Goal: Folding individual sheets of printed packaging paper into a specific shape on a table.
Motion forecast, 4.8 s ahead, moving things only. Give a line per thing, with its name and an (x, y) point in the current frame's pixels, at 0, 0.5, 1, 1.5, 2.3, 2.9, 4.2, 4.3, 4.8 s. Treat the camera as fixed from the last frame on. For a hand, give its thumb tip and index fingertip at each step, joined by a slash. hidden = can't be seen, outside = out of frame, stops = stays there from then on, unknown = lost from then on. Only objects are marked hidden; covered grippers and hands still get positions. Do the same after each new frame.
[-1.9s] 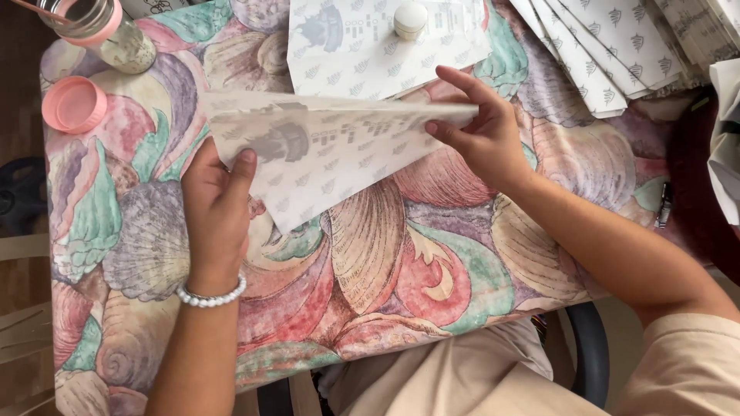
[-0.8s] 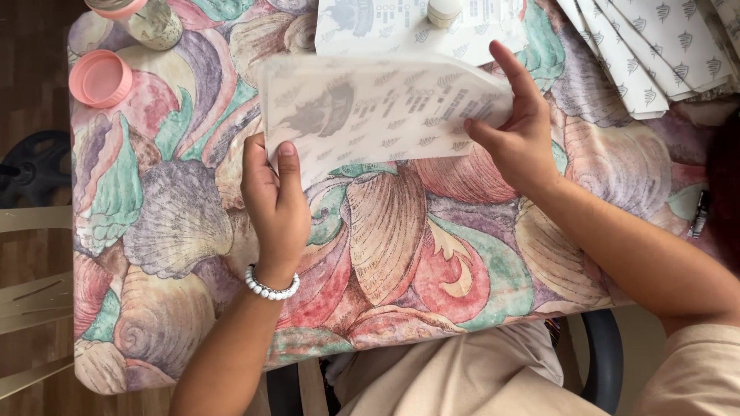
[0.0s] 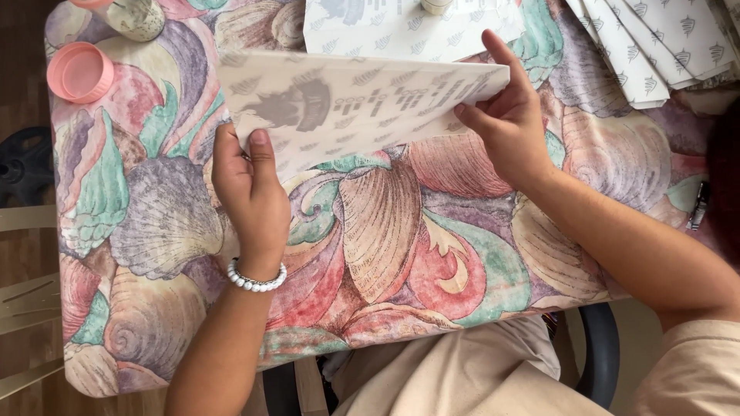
printed white packaging sheet: (353, 106) (361, 105) (348, 107) (337, 103) (340, 107) (352, 111) (330, 148) (361, 195) (419, 224)
left hand: (254, 132)/(255, 164) (273, 140)/(253, 119) (267, 138)/(271, 143) (259, 133)/(259, 121) (246, 143)/(240, 128) (250, 144)/(257, 148) (266, 179)/(271, 196) (296, 232)/(289, 252) (343, 166)/(346, 162)
right hand: (455, 112)/(487, 35) (441, 128)/(467, 53) (395, 89)/(391, 45) (375, 81)/(376, 31) (438, 116)/(450, 44) (444, 116)/(471, 28) (405, 59)/(406, 73) (418, 96)/(421, 107) (415, 154)/(421, 151)

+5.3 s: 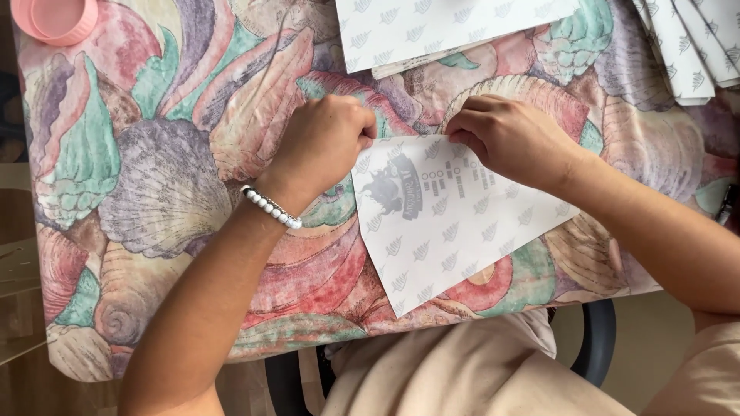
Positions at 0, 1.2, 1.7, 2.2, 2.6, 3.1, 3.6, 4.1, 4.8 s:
printed white packaging sheet: (449, 210) (447, 215) (446, 216) (455, 216) (464, 212) stops
left hand: (366, 140)/(366, 144) (371, 147)/(378, 149) (359, 157)/(377, 148) (378, 171)/(405, 137) (385, 179)/(406, 143) (389, 183)/(427, 145) (384, 181)/(429, 145) (397, 178)/(428, 145) (428, 179)/(450, 142)
right hand: (453, 137)/(458, 137) (470, 148)/(451, 150) (473, 147)/(420, 146) (474, 142)/(420, 146) (533, 130)/(491, 139) (534, 151)/(496, 140) (530, 156)/(481, 140) (520, 156)/(462, 140) (522, 154)/(507, 149)

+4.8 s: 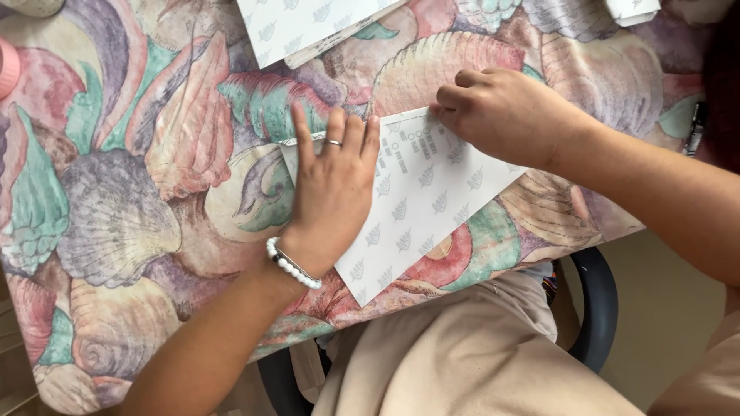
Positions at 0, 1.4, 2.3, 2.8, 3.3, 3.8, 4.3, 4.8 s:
left hand: (360, 161)/(375, 118) (339, 171)/(333, 128) (363, 174)/(352, 126) (354, 173)/(342, 122) (355, 176)/(345, 122) (353, 174)/(353, 127) (411, 144)/(383, 89) (431, 133)/(419, 110)
right hand: (456, 116)/(441, 113) (425, 135)/(405, 107) (485, 101)/(453, 74) (401, 140)/(362, 113) (494, 111)/(477, 108) (394, 139)/(373, 129) (616, 94)/(570, 70) (620, 122)/(588, 92)

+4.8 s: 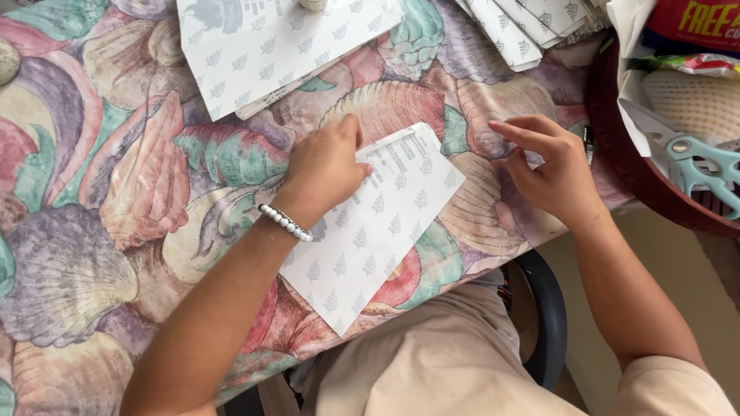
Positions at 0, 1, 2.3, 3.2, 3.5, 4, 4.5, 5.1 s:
printed white packaging sheet: (364, 220) (333, 146) (410, 185) (415, 189) (409, 192) stops
left hand: (371, 169)/(357, 150) (252, 212)/(244, 186) (317, 235)/(326, 224) (326, 255)/(331, 249) (323, 253)/(329, 248) (325, 252)/(328, 249) (325, 254)/(331, 247) (330, 260)/(347, 242)
right hand: (520, 150)/(490, 128) (384, 170)/(376, 112) (366, 269)/(362, 255) (374, 240)/(373, 241) (393, 243)/(383, 231) (423, 232)/(410, 222) (440, 224)/(429, 219) (417, 232)/(407, 223)

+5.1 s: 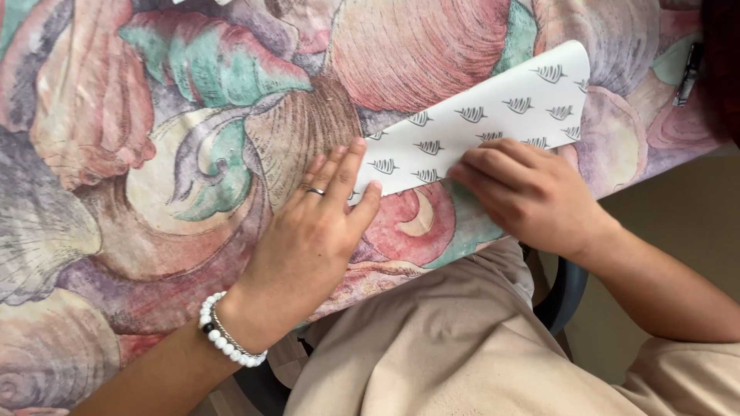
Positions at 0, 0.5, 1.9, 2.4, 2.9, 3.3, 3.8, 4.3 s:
printed white packaging sheet: (462, 129) (470, 127) (474, 130) (481, 120) (473, 122) (457, 115) (462, 125) (470, 118)
left hand: (351, 210)/(372, 188) (357, 220)/(376, 193) (330, 221)/(413, 188) (360, 194)/(405, 190) (379, 188)/(410, 167) (359, 204)/(408, 180) (365, 203)/(433, 174) (380, 196)/(435, 157)
right hand: (463, 179)/(451, 166) (465, 180)/(456, 163) (479, 178)/(468, 165) (532, 161)/(522, 152) (524, 165)/(520, 161) (420, 159)/(409, 114) (520, 117)/(539, 69) (476, 181)/(460, 127)

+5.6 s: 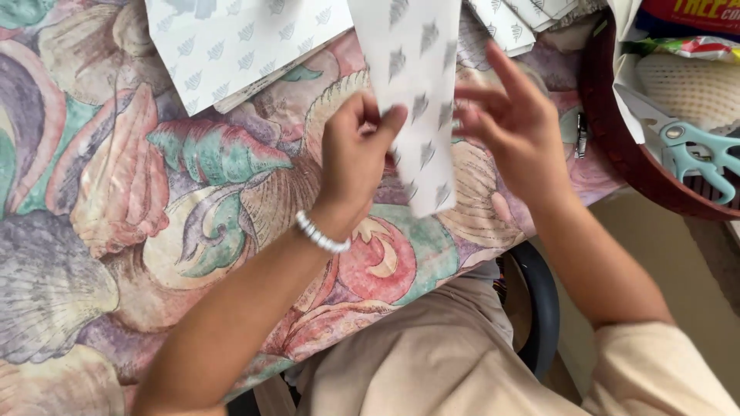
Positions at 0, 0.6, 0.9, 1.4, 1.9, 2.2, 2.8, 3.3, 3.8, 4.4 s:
printed white packaging sheet: (414, 98) outside stops
printed white packaging sheet: (243, 40) (243, 40) (243, 40) outside outside outside outside (202, 67) (197, 90) (174, 119)
small white jar: hidden outside outside outside outside outside outside (267, 23) outside outside
left hand: (400, 111)/(385, 131) (210, 7)/outside (109, 39)/(91, 30) (250, 89)/(207, 70) (227, 75)/(240, 84) (243, 85)/(205, 44) (212, 57)/(202, 51) (59, 24)/(92, 39) (111, 71)/(112, 55) (87, 115)/(57, 104)
right hand: (464, 118)/(494, 44) (335, 26)/(339, 3) (284, 98)/(242, 77) (269, 35)/outside (266, 94)/(254, 76) (263, 71)/(274, 60) (256, 52)/(267, 40) (250, 163)/(223, 132) outside (322, 99)/(321, 17)

